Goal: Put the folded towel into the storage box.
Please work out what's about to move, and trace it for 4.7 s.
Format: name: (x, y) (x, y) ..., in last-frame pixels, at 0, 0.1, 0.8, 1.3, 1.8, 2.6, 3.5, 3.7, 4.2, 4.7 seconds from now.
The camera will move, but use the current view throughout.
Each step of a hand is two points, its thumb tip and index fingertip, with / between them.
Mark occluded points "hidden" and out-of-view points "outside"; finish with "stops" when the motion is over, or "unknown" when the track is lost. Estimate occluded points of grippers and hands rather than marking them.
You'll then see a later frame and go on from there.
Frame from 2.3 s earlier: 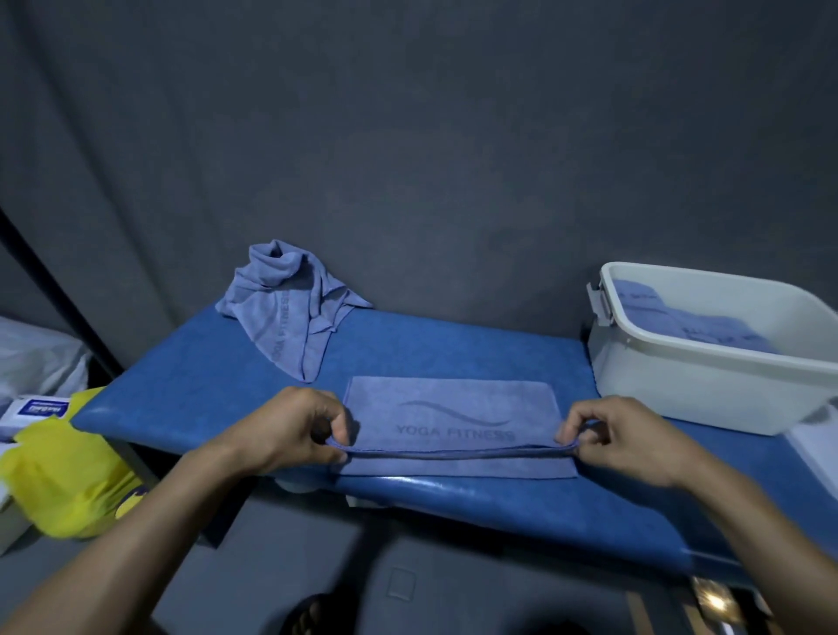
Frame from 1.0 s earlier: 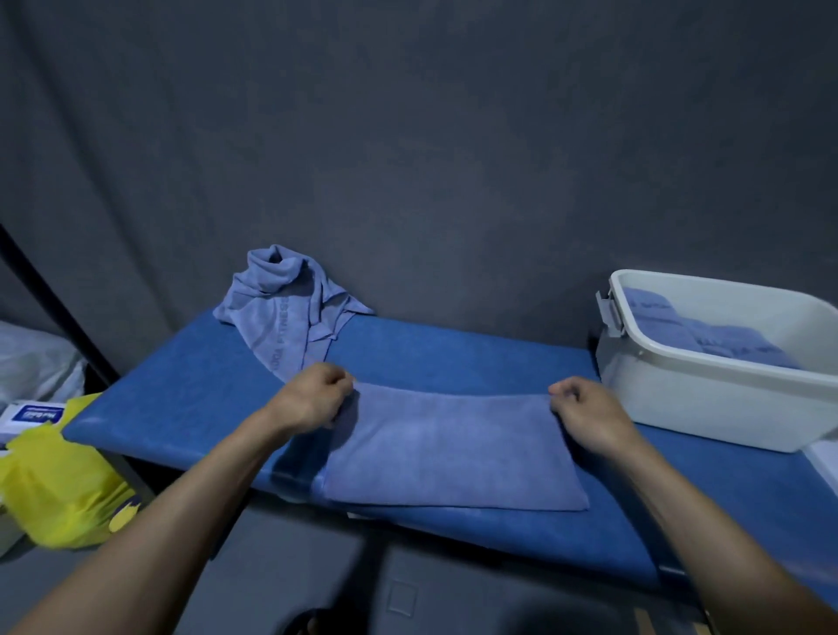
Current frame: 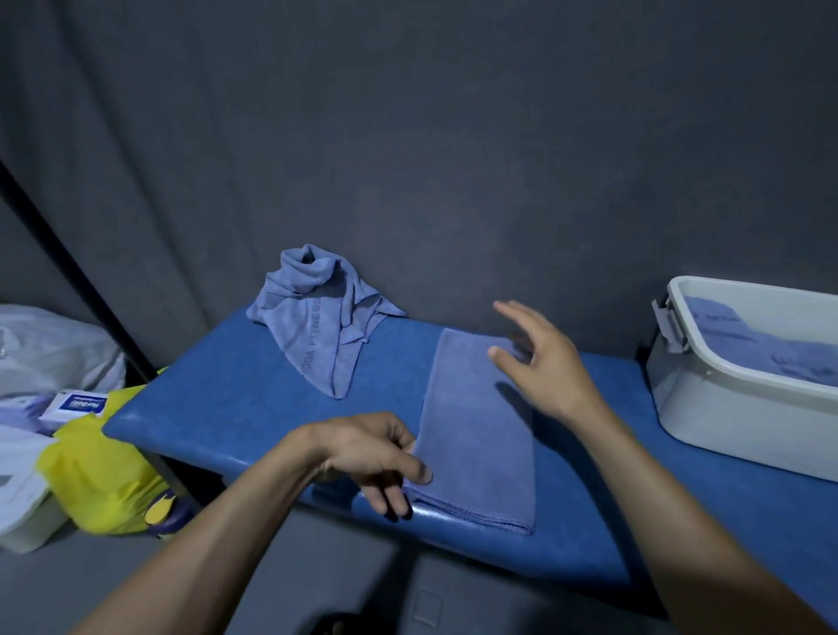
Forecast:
left hand: (427, 480)/(424, 484) (428, 480)/(424, 500) (451, 540)/(464, 467) (445, 492)/(452, 479) (435, 430)/(407, 455) (437, 448)/(449, 438) (440, 418)/(426, 448) (440, 412)/(411, 443) (447, 408)/(415, 441) (459, 421)/(458, 422)
right hand: (491, 352)/(490, 306) (473, 392)/(471, 354) (509, 493)/(496, 471) (533, 499)/(528, 484) (531, 435)/(546, 460) (520, 461)/(508, 458) (541, 441)/(569, 456) (542, 432)/(570, 450) (545, 426)/(560, 446) (536, 427)/(531, 424)

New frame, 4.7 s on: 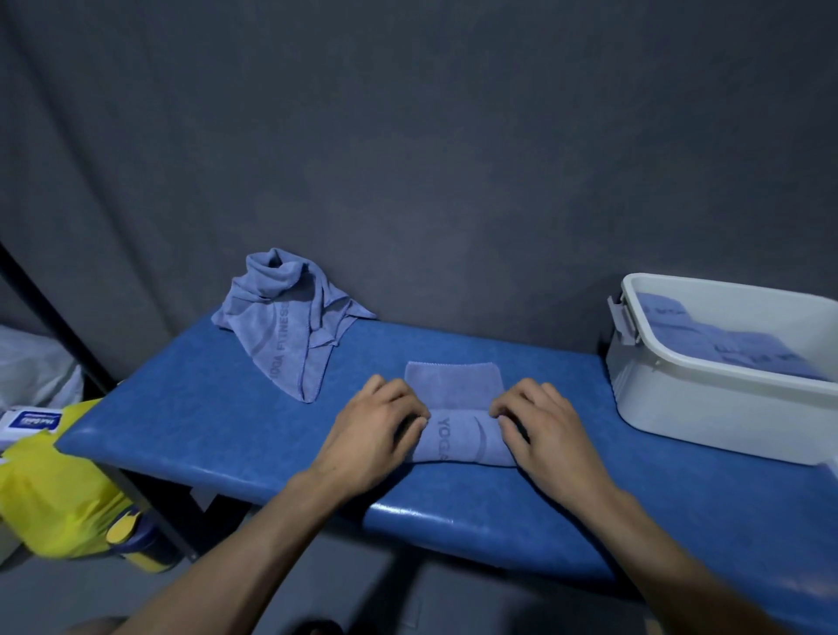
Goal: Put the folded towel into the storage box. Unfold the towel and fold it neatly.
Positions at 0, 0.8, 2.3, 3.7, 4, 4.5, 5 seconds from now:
blue yoga towel: (456, 420) (462, 424) (511, 429) (749, 333) (724, 341) (718, 340) (714, 347)
left hand: (427, 419)/(426, 420) (422, 409)/(392, 433) (506, 384)/(464, 411) (680, 311)/(689, 325) (690, 330)/(701, 335) (685, 334)/(692, 350) (682, 336)/(692, 345)
right hand: (502, 421)/(497, 419) (499, 402)/(518, 438) (545, 385)/(542, 393) (797, 308)/(795, 340) (770, 327)/(770, 345) (755, 324)/(744, 304) (722, 377)/(698, 324)

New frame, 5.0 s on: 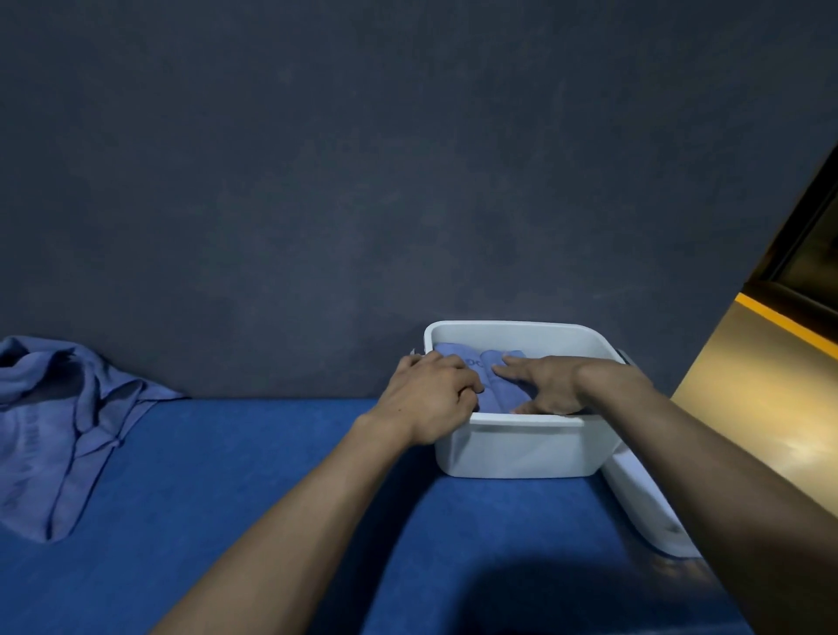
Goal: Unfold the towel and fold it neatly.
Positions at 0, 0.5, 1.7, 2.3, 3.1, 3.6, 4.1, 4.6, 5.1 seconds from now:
blue yoga towel: (52, 427) (52, 427) (112, 435) (224, 542) (209, 565) (199, 543) (255, 579) (249, 607) (261, 539)
left hand: (466, 385)/(481, 389) (409, 377)/(420, 359) (7, 471)/outside (107, 510)/(86, 552) (139, 532)/(148, 477) (45, 437)/(81, 458) (142, 521)/(146, 537) (201, 513)/(207, 551) outside
right hand: (508, 414)/(493, 363) (456, 365)/(445, 332) (196, 467)/(194, 467) (211, 526)/(196, 532) (199, 495)/(222, 503) (224, 495)/(234, 504) (263, 448)/(265, 463) (198, 509)/(209, 515) (336, 441)/(327, 447)

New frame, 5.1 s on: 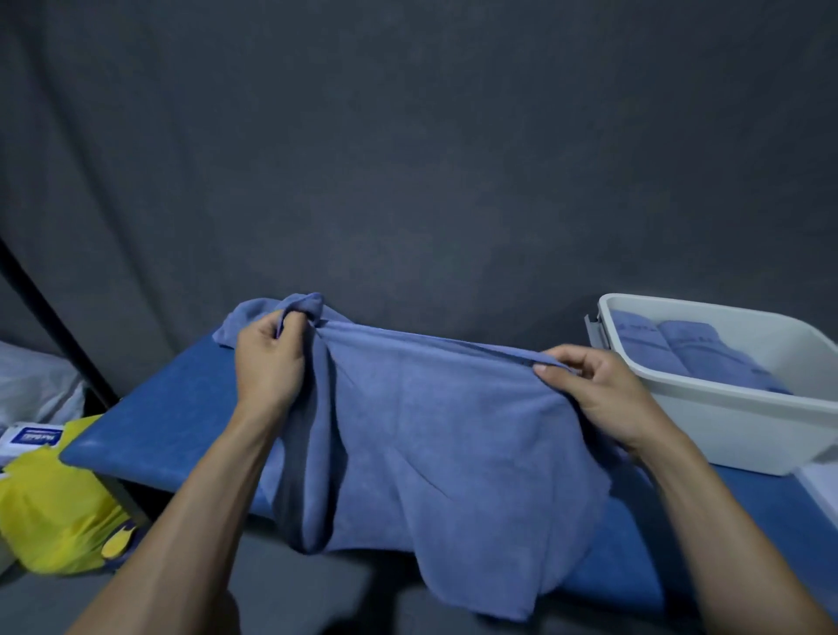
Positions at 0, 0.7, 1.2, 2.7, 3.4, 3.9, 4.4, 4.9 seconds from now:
blue yoga towel: (443, 452) (411, 472) (425, 486) (460, 475) (473, 438) (463, 413) (466, 454) (461, 461)
left hand: (301, 314)/(304, 351) (379, 341)/(364, 372) (402, 370)/(396, 392) (481, 424)/(467, 420) (407, 425)/(360, 441) (368, 357)/(361, 383) (360, 318)/(313, 338) (357, 352)/(330, 360)
right hand: (534, 372)/(529, 374) (496, 392)/(477, 370) (457, 380)/(458, 400) (503, 317)/(511, 321) (588, 294)/(597, 308) (603, 302)/(619, 317) (633, 306)/(662, 327) (629, 339)/(632, 349)

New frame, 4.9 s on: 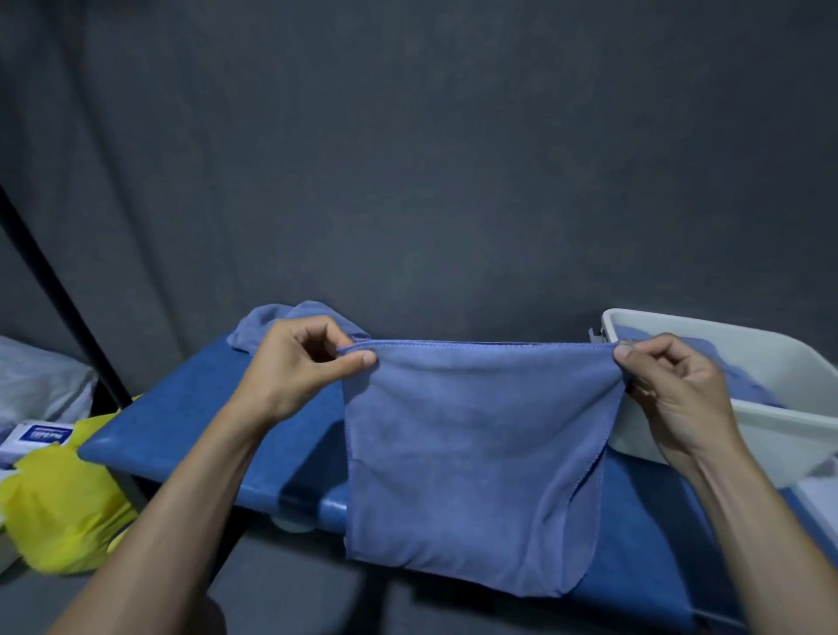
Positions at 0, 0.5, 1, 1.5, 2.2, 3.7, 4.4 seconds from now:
blue yoga towel: (474, 461) (469, 456) (462, 449) (468, 424) (451, 466) (453, 456) (451, 449)
left hand: (376, 355)/(350, 363) (362, 351)/(336, 354) (363, 340)/(354, 314) (333, 324)/(335, 333) (366, 344)/(350, 368) (327, 491)/(296, 499) (341, 488)/(343, 488)
right hand: (634, 349)/(636, 359) (636, 350)/(649, 345) (624, 351)/(614, 339) (609, 338)/(613, 326) (562, 358)/(564, 353) (576, 542)/(593, 548) (557, 546)/(563, 546)

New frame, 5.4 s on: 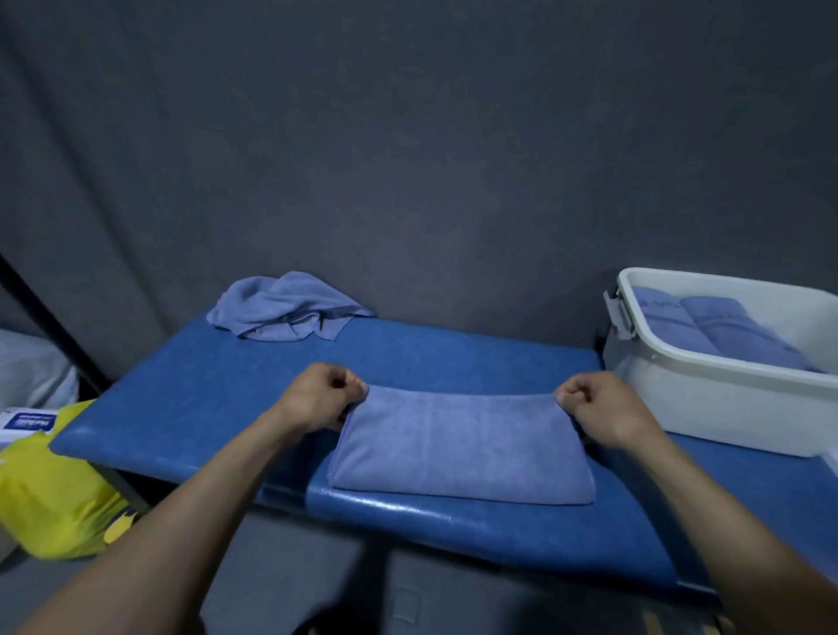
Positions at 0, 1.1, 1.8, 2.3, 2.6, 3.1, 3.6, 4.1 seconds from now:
blue yoga towel: (462, 445) (461, 437) (467, 437) (453, 398) (448, 387) (462, 393) (507, 446) (453, 324)
left hand: (364, 385)/(361, 397) (373, 403)/(373, 388) (368, 395)/(361, 406) (373, 404)/(368, 420) (379, 410)/(377, 421) (392, 391)/(411, 371) (446, 378)/(439, 390) (408, 229)/(429, 226)
right hand: (567, 395)/(561, 409) (524, 394)/(546, 396) (534, 376)/(531, 374) (529, 312)/(544, 271) (406, 489)/(415, 397) (459, 467)/(437, 416) (567, 351)/(553, 385) (537, 264)/(521, 253)

